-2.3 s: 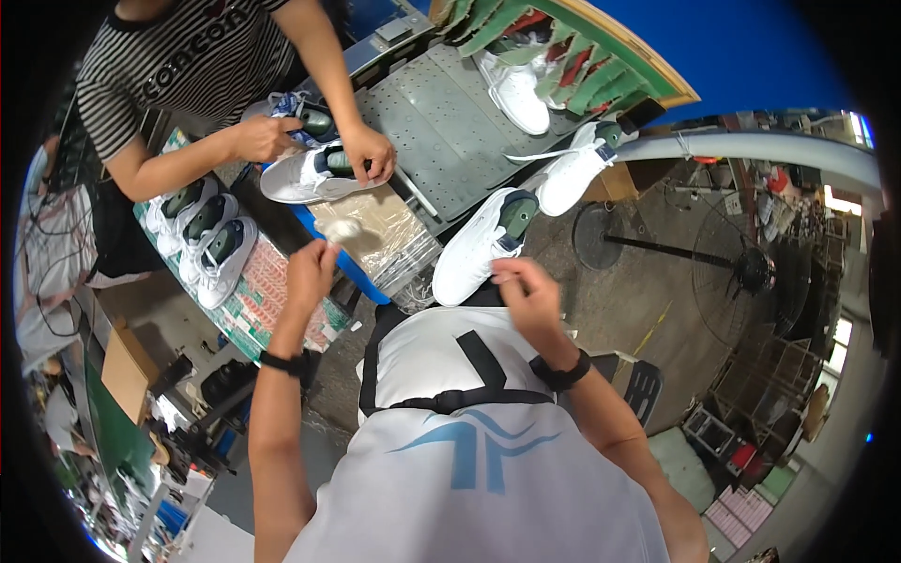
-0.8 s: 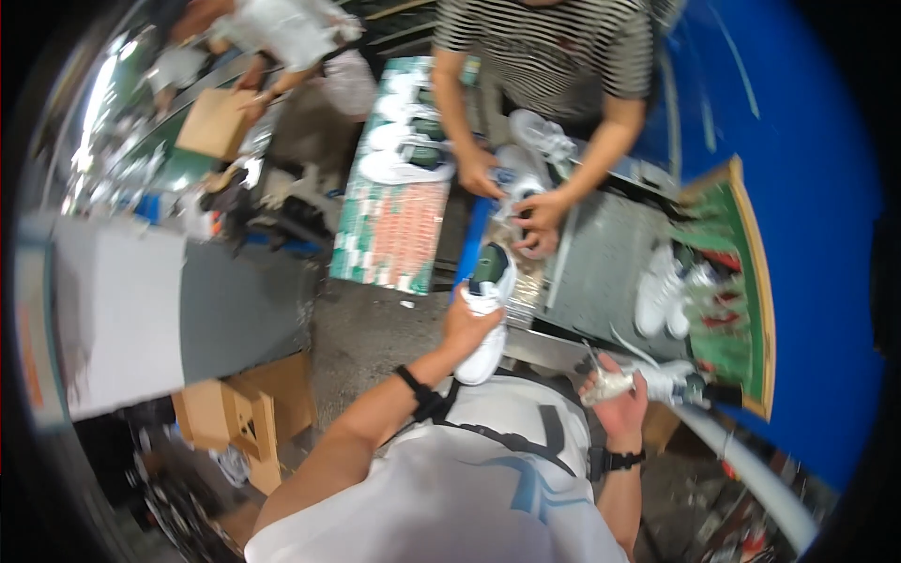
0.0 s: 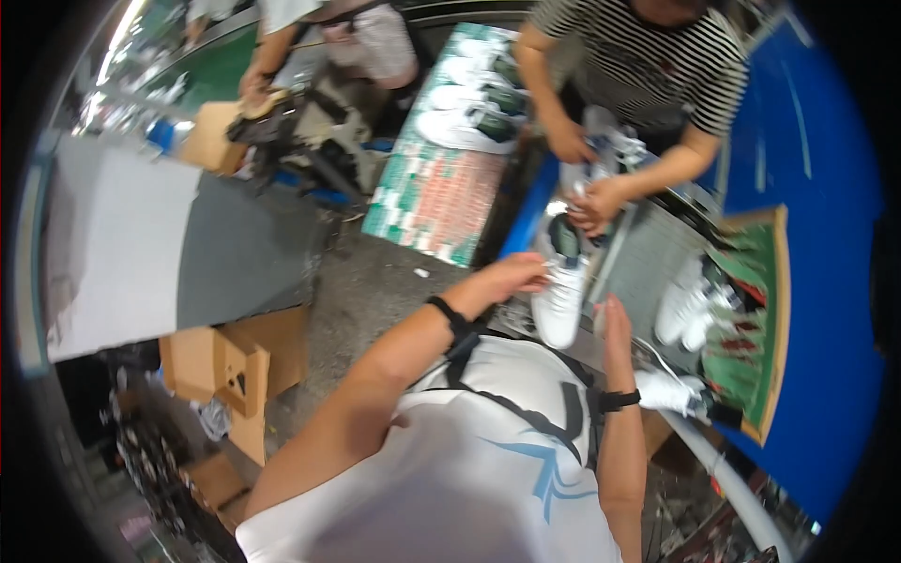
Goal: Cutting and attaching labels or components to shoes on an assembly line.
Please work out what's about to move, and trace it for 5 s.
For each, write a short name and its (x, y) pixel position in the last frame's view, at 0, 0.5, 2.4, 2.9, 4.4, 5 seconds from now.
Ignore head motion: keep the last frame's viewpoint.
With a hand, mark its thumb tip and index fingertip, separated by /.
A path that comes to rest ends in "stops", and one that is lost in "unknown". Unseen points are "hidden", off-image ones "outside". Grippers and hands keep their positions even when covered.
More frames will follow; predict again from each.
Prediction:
white sneaker with green last: (562, 279) (548, 275) (547, 278) (541, 288) (525, 286) (543, 285)
hook tool with white wrapped handle: (600, 315) (580, 319) (562, 322) (558, 332) (543, 333) (557, 345)
left hand: (548, 267)/(547, 272) (550, 277)/(551, 285) (568, 264)/(569, 209) (570, 280)/(589, 235) (560, 264)/(562, 213) (456, 250)/(448, 249)
right hand: (608, 301)/(602, 294) (592, 303)/(577, 309) (548, 316)/(578, 284) (546, 336)/(576, 308) (525, 339)/(558, 302) (539, 349)/(570, 317)

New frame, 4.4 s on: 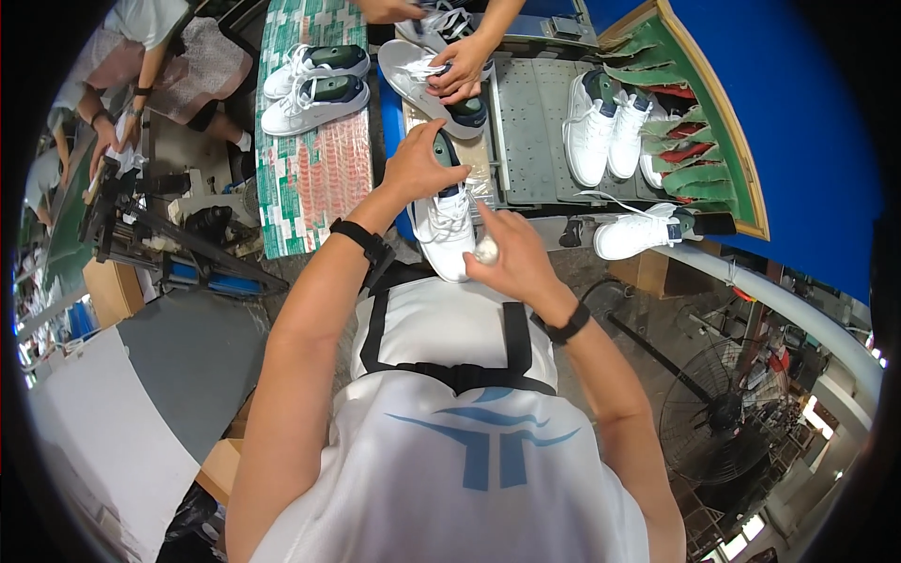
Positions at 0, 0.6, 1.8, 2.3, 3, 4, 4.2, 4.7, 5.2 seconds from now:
white sneaker with green last: (442, 211) (459, 200) stops
hook tool with white wrapped handle: (486, 246) (508, 249) (482, 253) (477, 250) (469, 257) (485, 265) (505, 251) (496, 247) (499, 258)
left hand: (464, 170)/(438, 121) (365, 217)/(359, 220) (446, 197)/(428, 174) (466, 181)/(438, 132) stops
right hand: (470, 263)/(482, 208) (492, 262)/(504, 214) (474, 268)/(470, 207) (459, 260)/(468, 214) (459, 266)/(466, 217) (472, 272)/(474, 224) (490, 263)/(494, 219) (485, 258)/(494, 209) (491, 272)/(496, 218)

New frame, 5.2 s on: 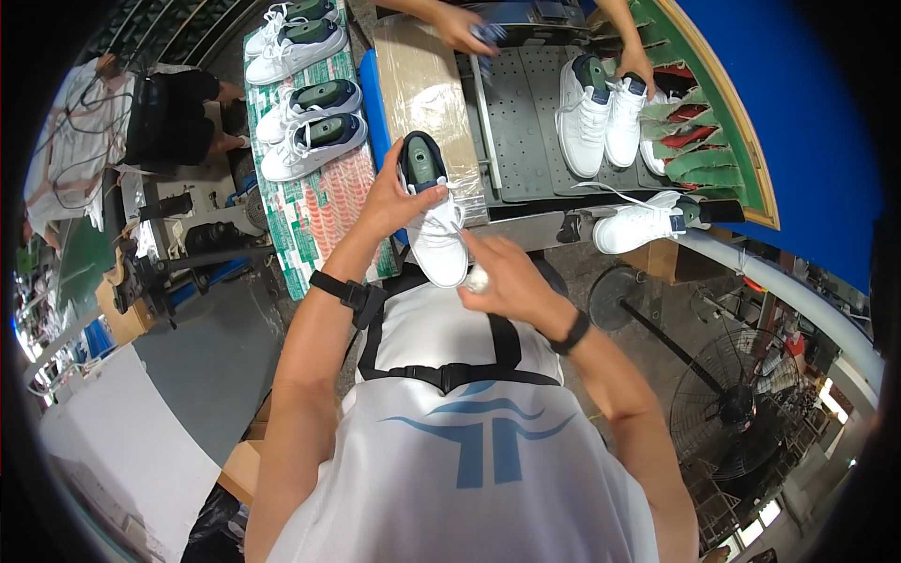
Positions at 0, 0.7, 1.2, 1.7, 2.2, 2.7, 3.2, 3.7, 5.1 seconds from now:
white sneaker with green last: (431, 210) (391, 212) (310, 205) stops
white sneaker with green last: (641, 225) (641, 225) (641, 225) (662, 217) (636, 210) (438, 202) (433, 205) (428, 206) (420, 199)
hook tool with white wrapped handle: (474, 276) (435, 232) (504, 255) (586, 283) (643, 305) (487, 231) (448, 246) hidden hidden
left hand: (443, 192)/(403, 144) (370, 199)/(369, 185) (331, 212)/(308, 177) (630, 249)/(640, 197) (634, 220)/(618, 182) (441, 209)/(406, 186) (427, 200)/(426, 210) (414, 209)/(417, 224) (428, 175)/(420, 126)
right hand: (467, 291)/(468, 233) (428, 237)/(434, 218) (497, 261)/(504, 244) (605, 307)/(596, 309) (651, 288)/(636, 283) (486, 240)/(489, 213) (440, 256)/(433, 197) (431, 236)/(457, 165) (429, 250)/(416, 195)

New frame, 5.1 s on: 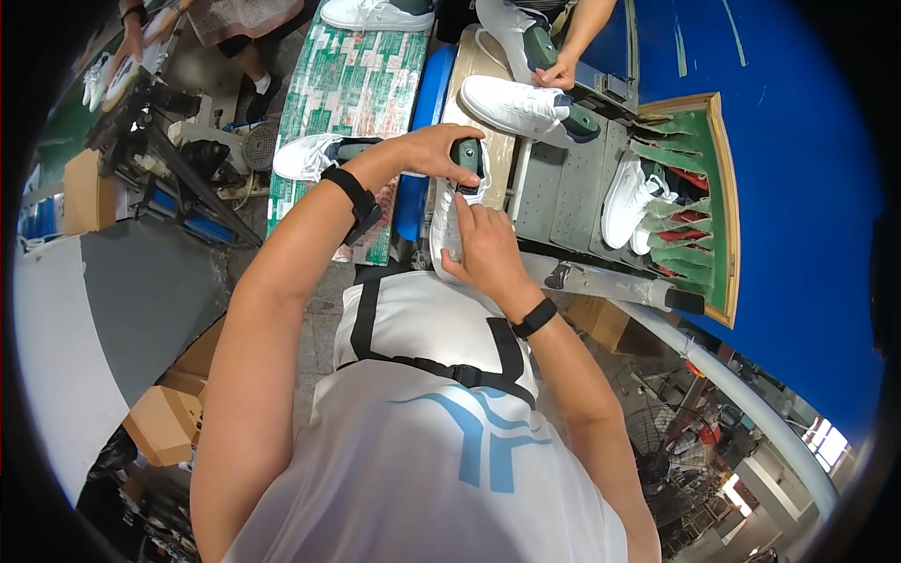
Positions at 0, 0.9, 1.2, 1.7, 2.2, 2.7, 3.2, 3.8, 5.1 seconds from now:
hook tool with white wrapped handle: hidden (513, 274) (486, 242) (502, 317) (485, 281) (450, 257) (458, 271) (480, 266) (494, 232)
left hand: (473, 186)/(479, 139) (468, 186)/(477, 134) (475, 185)/(479, 135) (470, 182)/(477, 135) (469, 181)/(476, 134) (477, 185)/(481, 135) (476, 183)/(482, 133) (472, 183)/(478, 133) (453, 184)/(417, 147)
right hand: (450, 253)/(461, 199) (501, 274)/(523, 237) (474, 249)/(494, 204) (486, 320)/(503, 274) (470, 283)/(488, 236) (440, 259)/(459, 212) (448, 275)/(465, 223) (467, 269)/(488, 224) (491, 231)/(497, 221)

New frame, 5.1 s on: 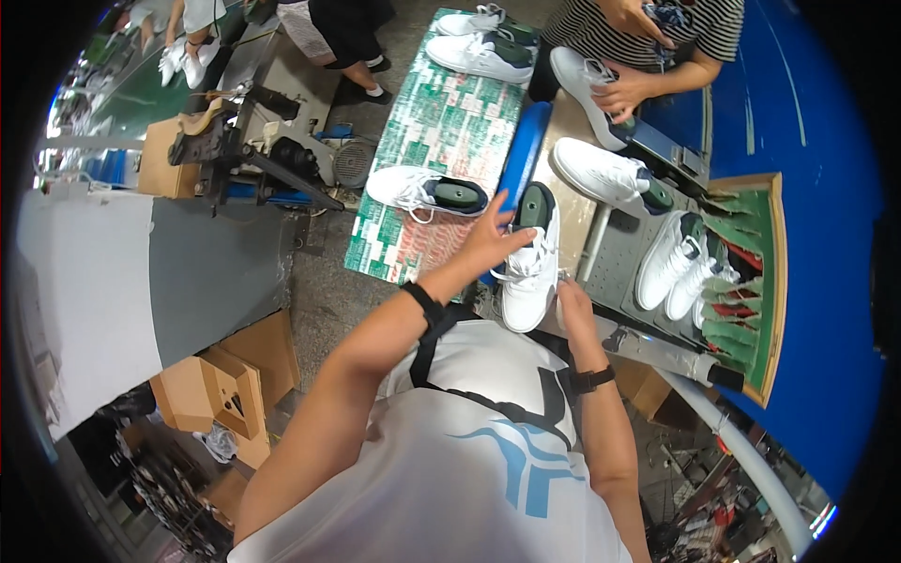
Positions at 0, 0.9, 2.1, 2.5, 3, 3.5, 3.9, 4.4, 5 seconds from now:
white sneaker with green last: (531, 258) (422, 189) stops
white sneaker with green last: (666, 260) (666, 260) (537, 258) (530, 261) (568, 249) (568, 249) (568, 249) (568, 249) (550, 265)
white sneaker with green last: (693, 281) (693, 281) (686, 273) (664, 362) (650, 360) (648, 354) (668, 369) (654, 362) (667, 360)
hook tool with white wrapped handle: (563, 286) hidden (704, 277) (673, 386) (676, 377) (672, 354) (683, 397) (687, 395) (547, 315)
left hand: (534, 235)/(503, 194) (558, 247)/(563, 230) (539, 285)/(521, 240) (533, 290)/(519, 230) (593, 297)/(608, 262) (643, 288)/(642, 296) (626, 376)/(644, 359) (581, 304)/(588, 299) (547, 224)/(549, 208)
right hand: (561, 285)/(567, 276) (588, 327)/(578, 333) (689, 270)/(696, 283) (662, 366)/(666, 371) (672, 359)/(683, 369) (665, 347)/(671, 357) (682, 378)/(672, 382) (688, 376)/(679, 378) (535, 320)/(566, 271)

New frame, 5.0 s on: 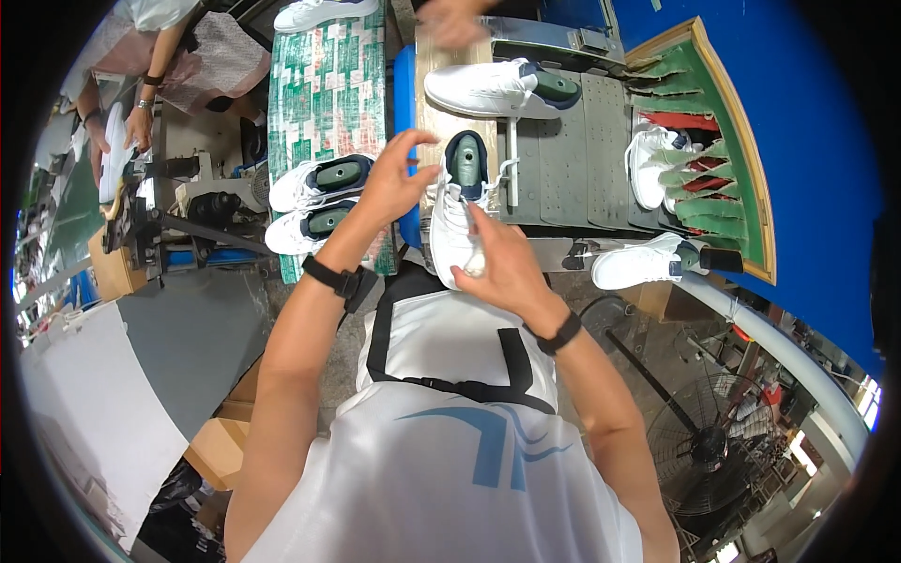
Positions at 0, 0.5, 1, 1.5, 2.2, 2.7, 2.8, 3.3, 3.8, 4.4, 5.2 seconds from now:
white sneaker with green last: (459, 208) (461, 204) (460, 209) (459, 212) (461, 207) (461, 213) (464, 210) (463, 211) (469, 209) (404, 185) (332, 95)
hook tool with white wrapped handle: (474, 262) (447, 234) (493, 241) (523, 295) (461, 267) (472, 279) (460, 272) (491, 267) (529, 264) (532, 278) (564, 308)
left hand: (440, 166)/(437, 150) (471, 189)/(484, 155) (475, 197)/(483, 150) (472, 189)/(482, 145) (477, 192)/(486, 149) (478, 194)/(484, 148) (479, 193)/(486, 148) (478, 189)/(485, 144) (493, 232)/(449, 165) (412, 162)/(400, 142) (500, 175)/(508, 147)
right hand: (463, 271)/(477, 208) (428, 257)/(438, 222) (477, 250)/(497, 197) (506, 308)/(523, 256) (451, 273)/(464, 216) (458, 290)/(468, 232) (450, 279)/(462, 224) (476, 277)/(494, 225) (509, 270)/(528, 241) (516, 282)/(534, 250) (553, 314)/(566, 288)

